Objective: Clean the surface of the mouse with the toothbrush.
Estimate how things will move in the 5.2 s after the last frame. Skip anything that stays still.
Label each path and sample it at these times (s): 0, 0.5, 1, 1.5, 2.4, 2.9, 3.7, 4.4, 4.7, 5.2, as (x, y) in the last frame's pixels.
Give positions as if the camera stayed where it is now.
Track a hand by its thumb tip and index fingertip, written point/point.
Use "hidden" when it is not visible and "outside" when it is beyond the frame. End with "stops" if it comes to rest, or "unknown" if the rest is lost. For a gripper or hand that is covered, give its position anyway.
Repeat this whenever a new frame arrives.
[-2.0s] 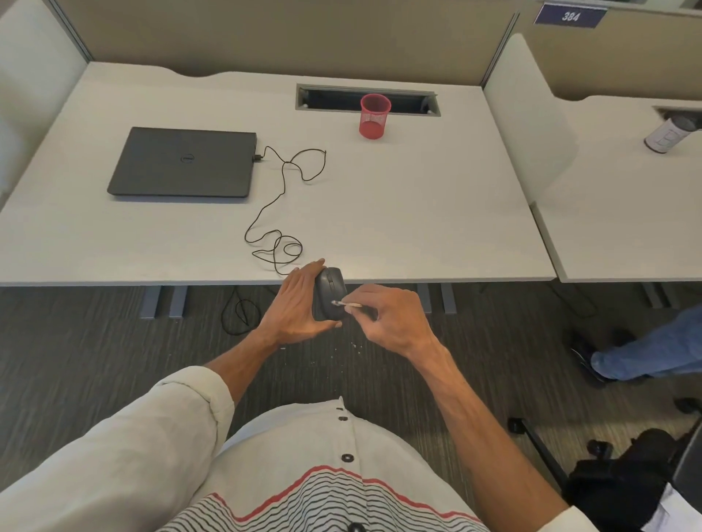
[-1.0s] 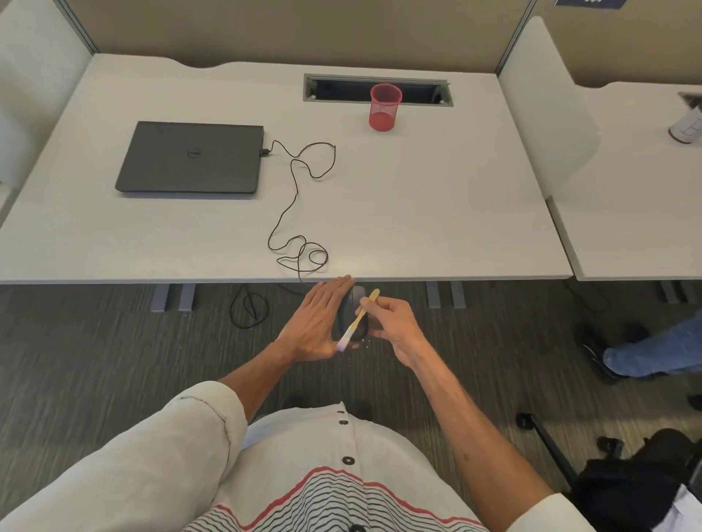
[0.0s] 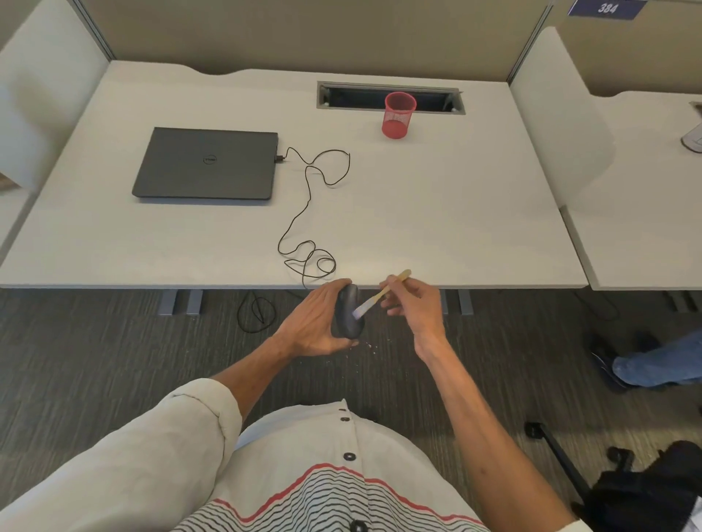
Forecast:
wooden-handled toothbrush: (382, 293) (383, 281) (388, 296) (387, 315) (385, 316) (395, 324) (392, 286) (383, 311) (390, 289) (399, 292)
right hand: (391, 278)/(383, 283) (387, 279)/(385, 276) (395, 285)/(392, 290) (393, 305)/(389, 313) (397, 315)/(393, 309) (401, 323)/(397, 319) (395, 284)/(393, 280) (388, 298)/(386, 304) (394, 289)/(394, 285) (407, 296)/(406, 286)

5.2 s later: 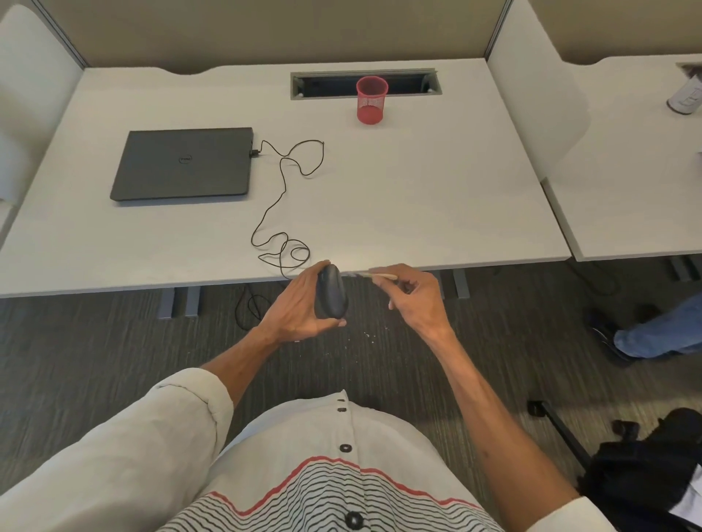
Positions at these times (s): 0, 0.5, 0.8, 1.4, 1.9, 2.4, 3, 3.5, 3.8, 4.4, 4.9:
black wired computer mouse: (331, 292) (327, 288) (327, 289) (324, 284) (323, 279) (328, 277) (315, 279) (316, 277) (318, 278) (310, 275) (310, 272)
wooden-handled toothbrush: (370, 274) (373, 295) (367, 275) (375, 277) (358, 285) (355, 304) (339, 309) (344, 299) (345, 299) (366, 287) (358, 260)
left hand: (348, 324)/(327, 262) (346, 320)/(320, 253) (348, 321)/(319, 255) (340, 315)/(319, 256) (336, 308)/(320, 248) (329, 309)/(307, 241) (329, 307)/(307, 238) (329, 305)/(307, 237) (331, 305)/(309, 244) (325, 304)/(306, 244) (324, 303)/(305, 245)
right hand: (377, 277)/(376, 268) (379, 289)/(376, 288) (374, 270)/(373, 268) (377, 258)/(367, 267) (321, 278)/(327, 281) (334, 278)/(340, 287) (326, 281)/(322, 294) (314, 272)/(320, 295) (316, 274)/(320, 295) (363, 263)/(355, 276) (372, 246)/(370, 249)

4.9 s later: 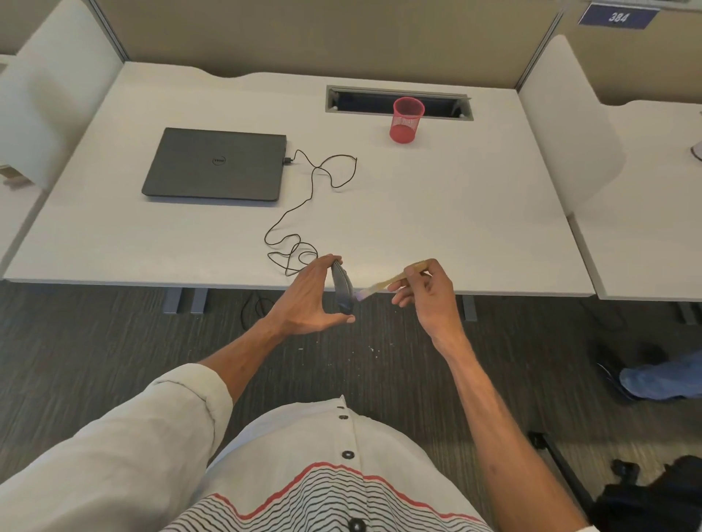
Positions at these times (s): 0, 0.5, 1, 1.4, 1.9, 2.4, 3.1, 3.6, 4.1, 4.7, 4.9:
wooden-handled toothbrush: (393, 281) (393, 290) (392, 297) (388, 302) (372, 273) (367, 312) (370, 287) (365, 307) (367, 271) (366, 288) (367, 278)
right hand: (409, 268)/(405, 270) (406, 283)/(408, 287) (405, 289)/(406, 294) (407, 293)/(405, 297) (380, 271)/(379, 268) (372, 299)/(371, 303) (374, 284)/(371, 281) (368, 302)/(366, 303) (371, 269)/(368, 268) (367, 280)/(367, 281) (370, 273)/(370, 271)

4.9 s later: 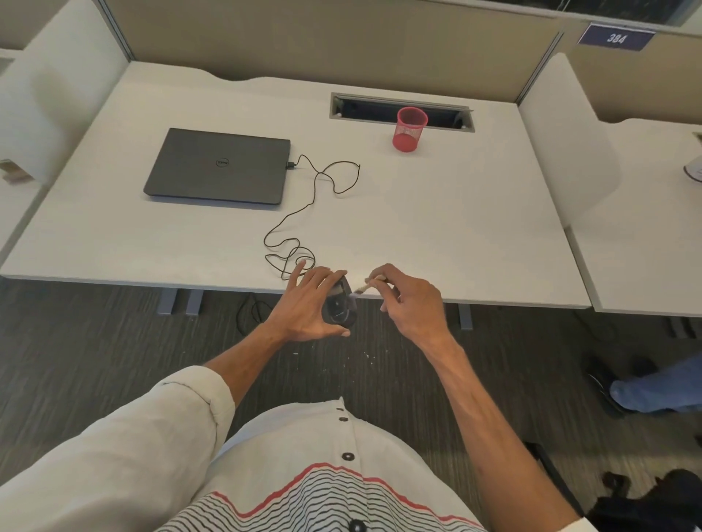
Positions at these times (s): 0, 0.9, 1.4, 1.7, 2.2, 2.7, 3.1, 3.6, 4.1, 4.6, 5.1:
wooden-handled toothbrush: (370, 284) (351, 285) (352, 294) (355, 317) (357, 315) (349, 298) (350, 315) (351, 301) (354, 289) (355, 304) (389, 296)
right hand: (373, 279)/(373, 277) (353, 288)/(349, 278) (356, 295)/(352, 289) (357, 311)/(355, 317) (358, 313)/(352, 310) (350, 301)/(344, 294) (351, 311)/(347, 310) (353, 304)/(344, 295) (362, 297)/(356, 287) (362, 293)/(361, 297) (398, 285)/(396, 291)

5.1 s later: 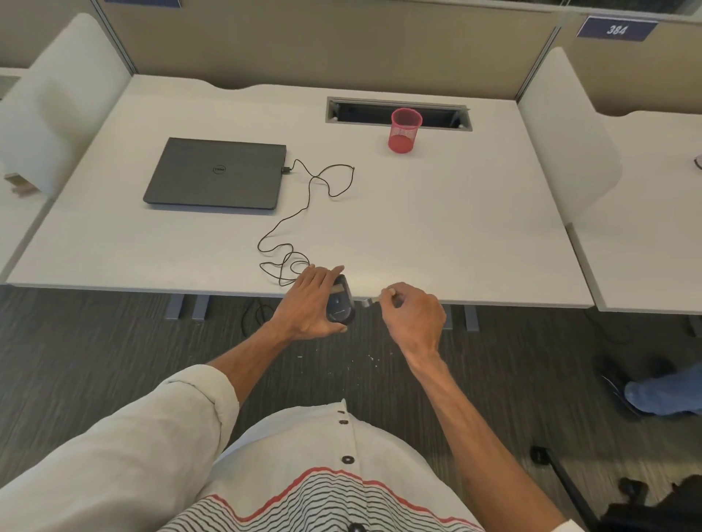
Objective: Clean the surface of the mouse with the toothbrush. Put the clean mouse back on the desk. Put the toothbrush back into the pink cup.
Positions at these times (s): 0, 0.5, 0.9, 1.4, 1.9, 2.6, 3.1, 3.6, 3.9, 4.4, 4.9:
black wired computer mouse: (340, 299) (346, 294) (349, 280) (356, 261) (353, 231) (356, 213) stops
wooden-handled toothbrush: (378, 298) (367, 286) (389, 270) (407, 255) (377, 220) (367, 200) (366, 199) (383, 186) (392, 180) (413, 126) (416, 101)
left hand: (351, 328)/(339, 269) (359, 322)/(345, 265) (364, 308)/(344, 248) (372, 288)/(350, 233) (366, 248)/(347, 196) (358, 225)/(343, 187) (354, 219)/(346, 187) (352, 206)/(345, 178) (350, 173)/(353, 162) (368, 153)/(369, 138) (376, 150)/(373, 133)
right hand: (388, 286)/(386, 292) (381, 276)/(379, 281) (402, 276)/(396, 275) (393, 267)/(389, 270) (352, 224)/(363, 236) (341, 213)/(369, 213) (341, 210)/(368, 211) (382, 181)/(380, 196) (395, 184)/(390, 187) (418, 123)/(419, 126) (425, 96)/(428, 95)

